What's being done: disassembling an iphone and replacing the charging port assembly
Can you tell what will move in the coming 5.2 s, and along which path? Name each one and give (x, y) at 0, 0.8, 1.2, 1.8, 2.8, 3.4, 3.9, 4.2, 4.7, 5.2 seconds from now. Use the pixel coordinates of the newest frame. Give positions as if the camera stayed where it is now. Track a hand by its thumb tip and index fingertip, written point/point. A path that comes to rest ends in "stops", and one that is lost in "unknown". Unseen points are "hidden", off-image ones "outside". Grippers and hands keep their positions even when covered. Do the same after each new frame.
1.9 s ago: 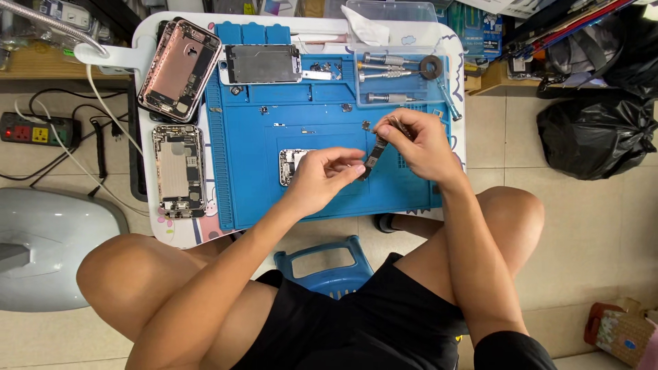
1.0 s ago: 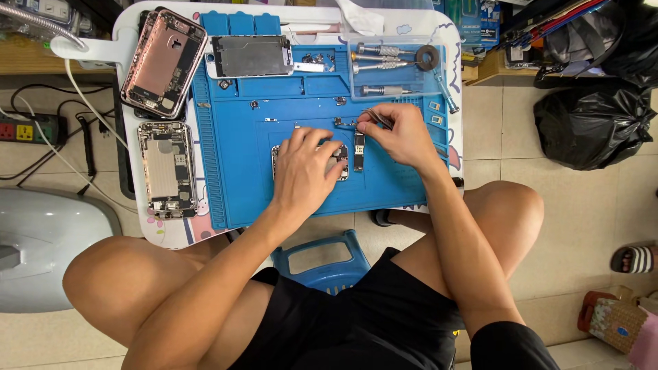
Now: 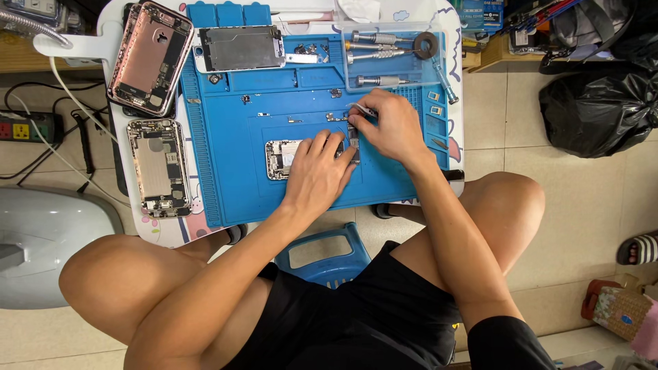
metal tweezers: (367, 112) (375, 112) (375, 112) (393, 113) (448, 160) (426, 143) (409, 130) (399, 120) (396, 121) (396, 128)
small silver iPhone rear housing: (292, 159) (292, 159) (292, 159) (292, 159) (292, 159) (311, 169) (308, 168) (299, 168) stops
left hand: (353, 165)/(351, 152) (354, 161)/(353, 147) (354, 161)/(353, 146) (354, 162)/(354, 147) (319, 189)/(319, 146) (314, 185)/(315, 155) (313, 186)/(313, 158) (294, 189)/(290, 159) stops
right hand: (355, 117)/(353, 115) (361, 116)/(360, 112) (361, 116)/(359, 112) (387, 113)/(383, 94) (427, 144)/(415, 137) (410, 131)/(410, 125) (404, 121)/(399, 114) (393, 138)/(395, 119) (393, 149)/(394, 121) (373, 145)/(372, 121)

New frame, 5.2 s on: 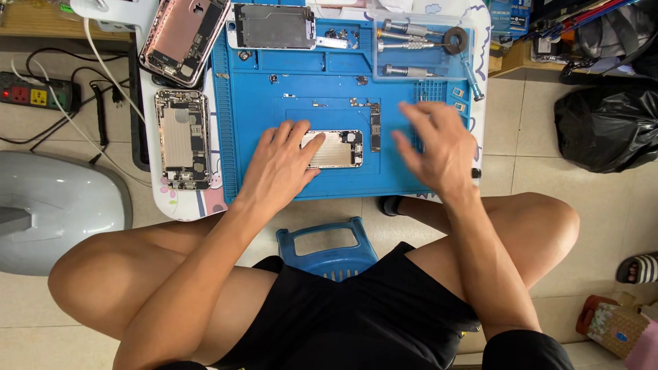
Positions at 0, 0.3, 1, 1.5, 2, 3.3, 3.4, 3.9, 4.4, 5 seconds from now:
small silver iPhone rear housing: (327, 149) (304, 161) (310, 157) (331, 162) (346, 164) (358, 140) (359, 140) (350, 145) (337, 147) (333, 145)
blue precision screwdriver: (472, 79) (472, 79) (472, 79) (472, 79) (472, 79) (472, 80) (474, 81) (494, 90) (380, 146) (370, 145)
left hand: (312, 171)/(317, 142) (309, 174)/(317, 139) (312, 127)/(300, 82) (325, 133)/(327, 111) (341, 136)/(352, 126) (349, 152)/(336, 116) (349, 153)/(338, 124) (344, 164)/(340, 133) (342, 183)/(345, 155) (342, 183)/(346, 156)
right hand: (398, 133)/(400, 108) (347, 172)/(339, 135) (354, 159)/(344, 153) (356, 169)/(357, 161) (357, 170)/(352, 161) (469, 90)/(481, 68) (472, 91)/(480, 72) (488, 76)/(480, 74) (369, 142)/(373, 139) (364, 141)/(366, 141)

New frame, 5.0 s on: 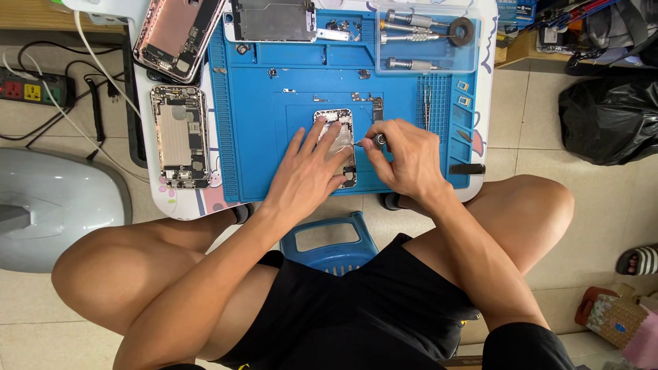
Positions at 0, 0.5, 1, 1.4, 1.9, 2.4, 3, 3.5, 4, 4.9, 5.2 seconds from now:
blue precision screwdriver: (372, 141) (372, 142) (371, 142) (371, 143) (364, 144) (359, 141) (358, 140) (356, 142) (357, 143) (361, 141) (365, 140)
right hand: (367, 138)/(368, 137) (368, 138)/(369, 137) (367, 139)/(368, 139) (367, 140)/(369, 138) (368, 137)/(366, 136) (360, 135)/(357, 131) (360, 135)/(357, 131) (358, 137)/(354, 133) (360, 142)/(354, 138) (362, 138)/(362, 133) (363, 137)/(364, 130)

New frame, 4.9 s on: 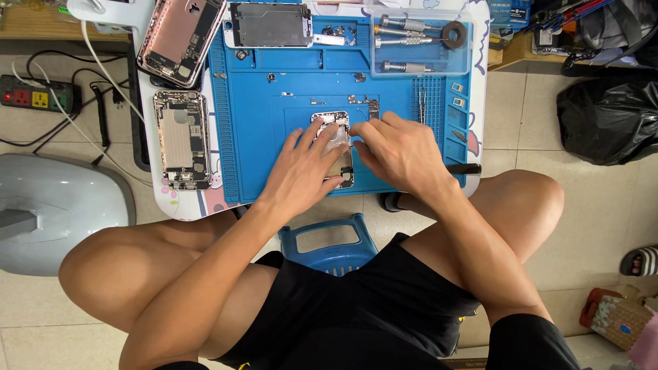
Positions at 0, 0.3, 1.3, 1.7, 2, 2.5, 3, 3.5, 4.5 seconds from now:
blue precision screwdriver: (357, 141) (360, 140) (359, 141) (359, 141) (359, 141) (360, 144) (361, 144) (368, 144) (440, 125)
left hand: (342, 180)/(343, 150) (341, 181)/(344, 152) (345, 182)/(348, 154) (344, 183)/(346, 154) (343, 183)/(346, 155) (343, 184)/(345, 156) (343, 184)/(346, 156) (343, 183)/(346, 156) (360, 178)/(366, 139)
right hand: (359, 138)/(358, 133) (360, 137)/(360, 131) (360, 138)/(357, 132) (360, 141)/(357, 132) (360, 141)/(357, 133) (361, 146)/(358, 136) (362, 145)/(360, 138) (369, 146)/(362, 136) (429, 122)/(448, 114)

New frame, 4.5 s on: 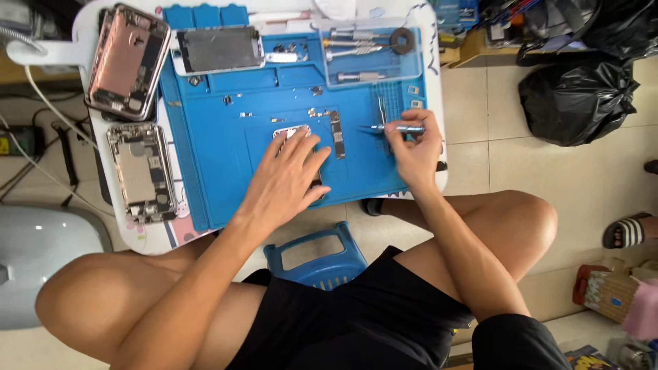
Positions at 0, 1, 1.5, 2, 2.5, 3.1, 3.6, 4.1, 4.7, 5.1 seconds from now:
metal tweezers: (382, 113) (382, 113) (382, 113) (382, 113) (382, 113) (382, 113) (388, 109) (390, 113) (384, 135) (381, 131)
small silver iPhone rear housing: (299, 157) (299, 157) (299, 157) (299, 157) (299, 157) (301, 166) (299, 164) (299, 165) (294, 171) (282, 174)
blue precision screwdriver: (399, 128) (392, 127) (394, 128) (418, 114) (442, 64) (425, 75) stops
left hand: (327, 190)/(327, 151) (363, 159)/(352, 123) (365, 163)/(353, 126) (363, 162)/(350, 129) (355, 160)/(350, 130) (302, 179)/(297, 151) (305, 194)/(303, 161) (314, 211)/(314, 152) (317, 211)/(309, 162) (281, 209)/(287, 157)
right hand: (388, 126)/(405, 117) (386, 124)/(397, 114) (385, 124)/(398, 115) (407, 109)/(422, 98) (445, 67)/(442, 55) (417, 76)/(426, 61) (382, 110)/(391, 109) (383, 116)/(385, 110) (379, 129)/(385, 116) (371, 130)/(366, 121)

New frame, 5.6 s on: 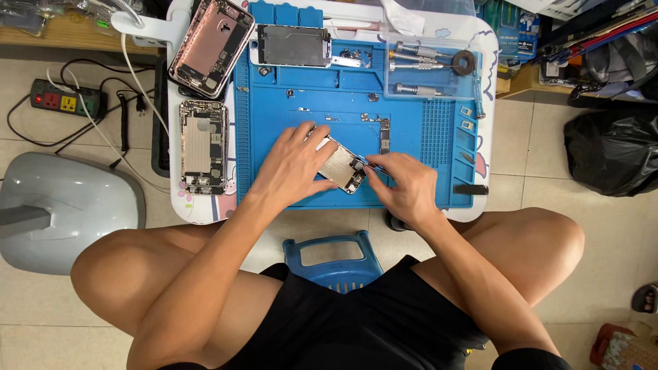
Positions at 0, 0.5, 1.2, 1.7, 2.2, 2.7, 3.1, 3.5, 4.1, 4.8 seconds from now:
metal tweezers: (378, 171) (354, 156) (350, 154) (350, 154) (361, 161) (442, 152) (434, 152) (433, 151) (431, 151) (459, 136)
right hand: (368, 166)/(364, 161) (356, 158)/(354, 155) (354, 156)/(353, 157) (354, 157)/(353, 156) (361, 159)/(356, 159) (430, 145)/(428, 139) (426, 145)/(423, 140) (424, 146)/(421, 140) (423, 145)/(421, 140) (456, 136)/(458, 128)

